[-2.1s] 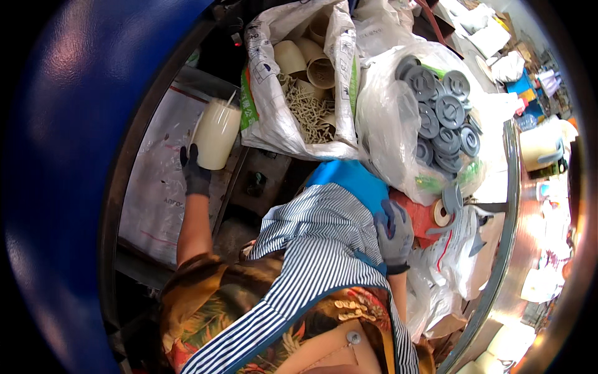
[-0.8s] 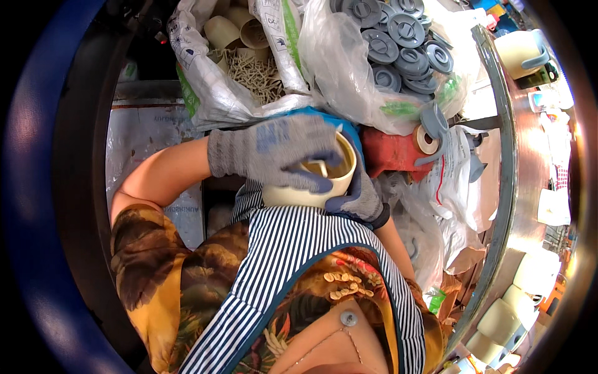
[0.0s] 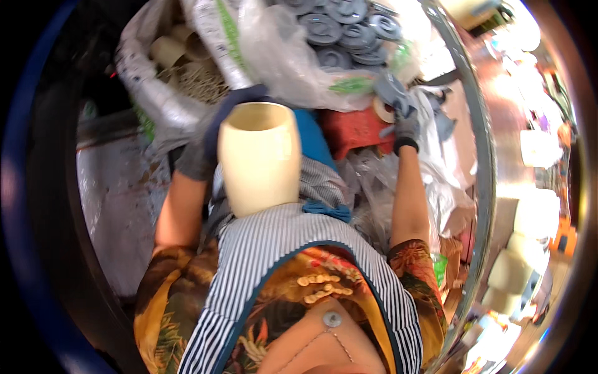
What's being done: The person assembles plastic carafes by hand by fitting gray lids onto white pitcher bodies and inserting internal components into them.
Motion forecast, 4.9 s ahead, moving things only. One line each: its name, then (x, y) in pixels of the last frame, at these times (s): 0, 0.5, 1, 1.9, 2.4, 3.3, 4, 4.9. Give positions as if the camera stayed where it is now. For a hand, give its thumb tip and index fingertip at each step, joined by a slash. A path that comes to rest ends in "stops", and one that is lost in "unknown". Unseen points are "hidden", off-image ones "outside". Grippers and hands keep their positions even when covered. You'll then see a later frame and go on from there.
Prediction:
cream pitcher body: (261, 161) (256, 169) (259, 171) (261, 174) (262, 178) (353, 105) (363, 106) (215, 96)
gray pitcher top with handle: (392, 93) (266, 96) (263, 103) (269, 112) (267, 119) (359, 56) (393, 96) (147, 119)
cream ring-shaped roll: (384, 109) (384, 109) (384, 109) (384, 109) (384, 109) (396, 127) (433, 88) (401, 106)
left hand: (256, 124)/(264, 99) (247, 123)/(253, 105) (232, 98)/(264, 101) (240, 115)/(256, 107) (263, 125)/(266, 112) (347, 88)/(335, 45) (366, 84)/(374, 48) (140, 135)/(127, 114)
right hand: (398, 102)/(412, 102) (318, 87)/(314, 99) (312, 96)/(308, 106) (312, 109)/(310, 113) (303, 124)/(303, 115) (404, 116)/(407, 116) (436, 98)/(445, 81) (304, 51)/(307, 29)

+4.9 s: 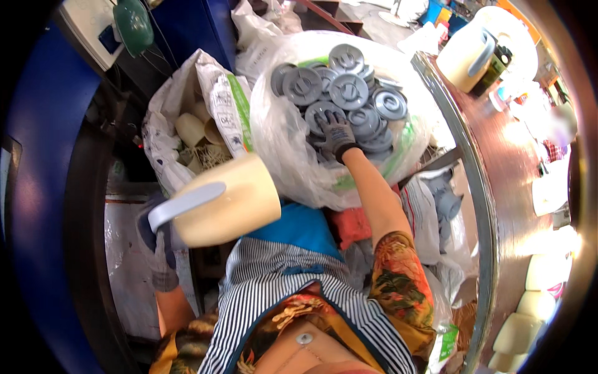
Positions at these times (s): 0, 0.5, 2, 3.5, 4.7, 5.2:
cream pitcher body: (227, 201) (250, 200) (329, 249) hidden (544, 209) (544, 209)
gray pitcher top with handle: (168, 217) (180, 206) (354, 290) hidden hidden (569, 215)
round gray plastic cap: (323, 118) (346, 148) hidden hidden hidden hidden
gray pitcher top with handle: hidden hidden hidden (393, 308) (318, 216) (479, 125)
left hand: (163, 227)/(153, 204) (194, 206)/(197, 196) (320, 308)/(335, 235) (293, 219)/(300, 207) (283, 200)/(312, 190) (300, 183)/(298, 170)
right hand: (318, 143)/(322, 119) (354, 141)/(349, 128) (348, 296)/(365, 268) (391, 305)/(399, 306) (329, 270)/(342, 247) (456, 204)/(460, 181)

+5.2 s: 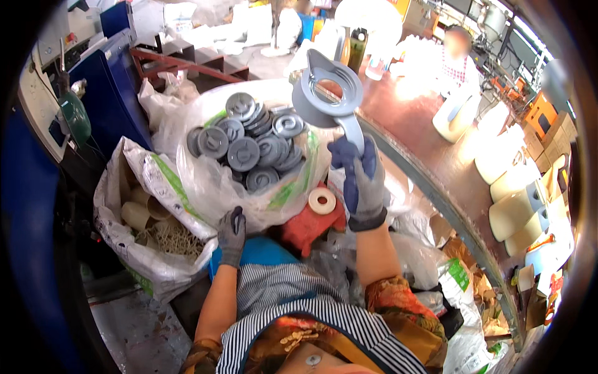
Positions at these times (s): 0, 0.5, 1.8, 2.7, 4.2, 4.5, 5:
cream pitcher body: hidden hidden hidden (154, 304) (235, 282) (248, 278) (245, 276)
gray pitcher top with handle: (328, 93) (328, 138) (306, 193) stops
left hand: (240, 219)/(234, 210) (237, 216)/(234, 210) (157, 320)/(157, 317) (153, 296)/(134, 292) (249, 308)/(243, 282) (256, 304)/(254, 278) (233, 285)/(229, 267)
right hand: (344, 152)/(340, 137) (338, 138)/(326, 137) (333, 187)/(340, 179) (314, 202)/(317, 189) (267, 298)/(243, 245) (278, 289)/(245, 244) (270, 305)/(251, 243)

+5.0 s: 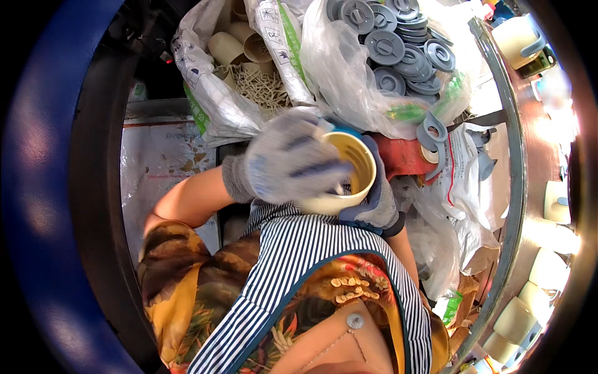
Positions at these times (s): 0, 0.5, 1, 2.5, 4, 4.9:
cream ring-shaped roll: (430, 152) (430, 152) (430, 152) (430, 152) (466, 111) hidden
cream pitcher body: (338, 175) (318, 178) (318, 178) (317, 193) (423, 143) (282, 97)
gray pitcher top with handle: (432, 134) (432, 134) (424, 111) (338, 136) (440, 129) (224, 113)
left hand: (323, 178)/(337, 158) (313, 123)/(335, 126) (320, 138)/(333, 121) (330, 136)/(333, 125) (427, 137)/(435, 102) (217, 99)/(211, 88)
right hand: (337, 219)/(361, 141) (387, 167)/(393, 133) (447, 129)/(434, 134) (368, 149)/(370, 138) (465, 122)/(477, 108) (388, 79)/(390, 60)

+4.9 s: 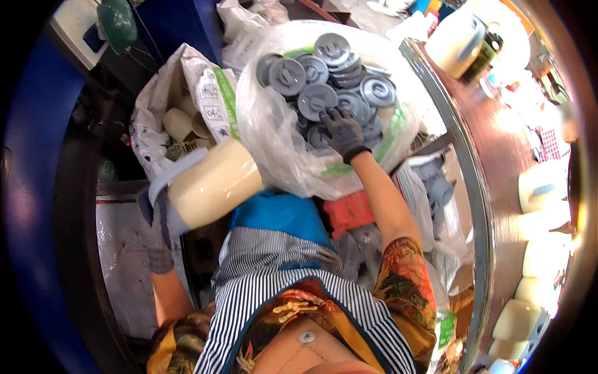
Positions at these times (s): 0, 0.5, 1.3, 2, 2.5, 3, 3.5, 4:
cream pitcher body: (215, 184) (222, 186) (277, 245) (401, 258) (537, 195) stops
gray pitcher top with handle: (168, 206) (168, 211) (199, 242) (452, 215) hidden hidden hidden hidden
round gray plastic cap: (338, 120) (323, 104) (352, 255) hidden hidden hidden hidden hidden
left hand: (159, 197)/(154, 184) (173, 205)/(170, 196) (186, 195)/(203, 192) (273, 228)/(276, 142) (286, 180)/(289, 172) (286, 177)/(286, 163) (288, 183)/(286, 169) (303, 209)/(307, 190)
right hand: (325, 135)/(324, 115) (317, 120)/(324, 96) (315, 293)/(344, 226) (431, 286)/(443, 274) (524, 218)/(535, 221) (359, 310)/(365, 310) (350, 296)/(356, 293) (405, 294)/(408, 287)

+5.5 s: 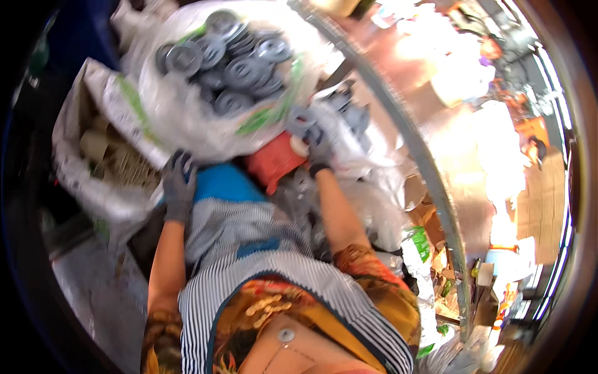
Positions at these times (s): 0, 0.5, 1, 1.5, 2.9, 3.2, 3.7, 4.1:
gray pitcher top with handle: (302, 123) (300, 122) (301, 123) (322, 124) (297, 125) stops
cream pitcher body: hidden hidden hidden hidden (100, 249) (90, 258) (194, 224) (203, 232)
left hand: (193, 165)/(187, 154) (195, 170)/(188, 156) (196, 171)/(188, 156) (179, 159)/(159, 147) (109, 244)/(101, 263) (102, 265)/(86, 276) (201, 279)/(185, 244) (213, 255)/(213, 228)
right hand: (309, 137)/(320, 128) (303, 139)/(316, 132) (304, 141)/(318, 133) (321, 143)/(324, 130) (310, 128)/(318, 114) (257, 154)/(256, 130) (236, 253)/(191, 173) unknown

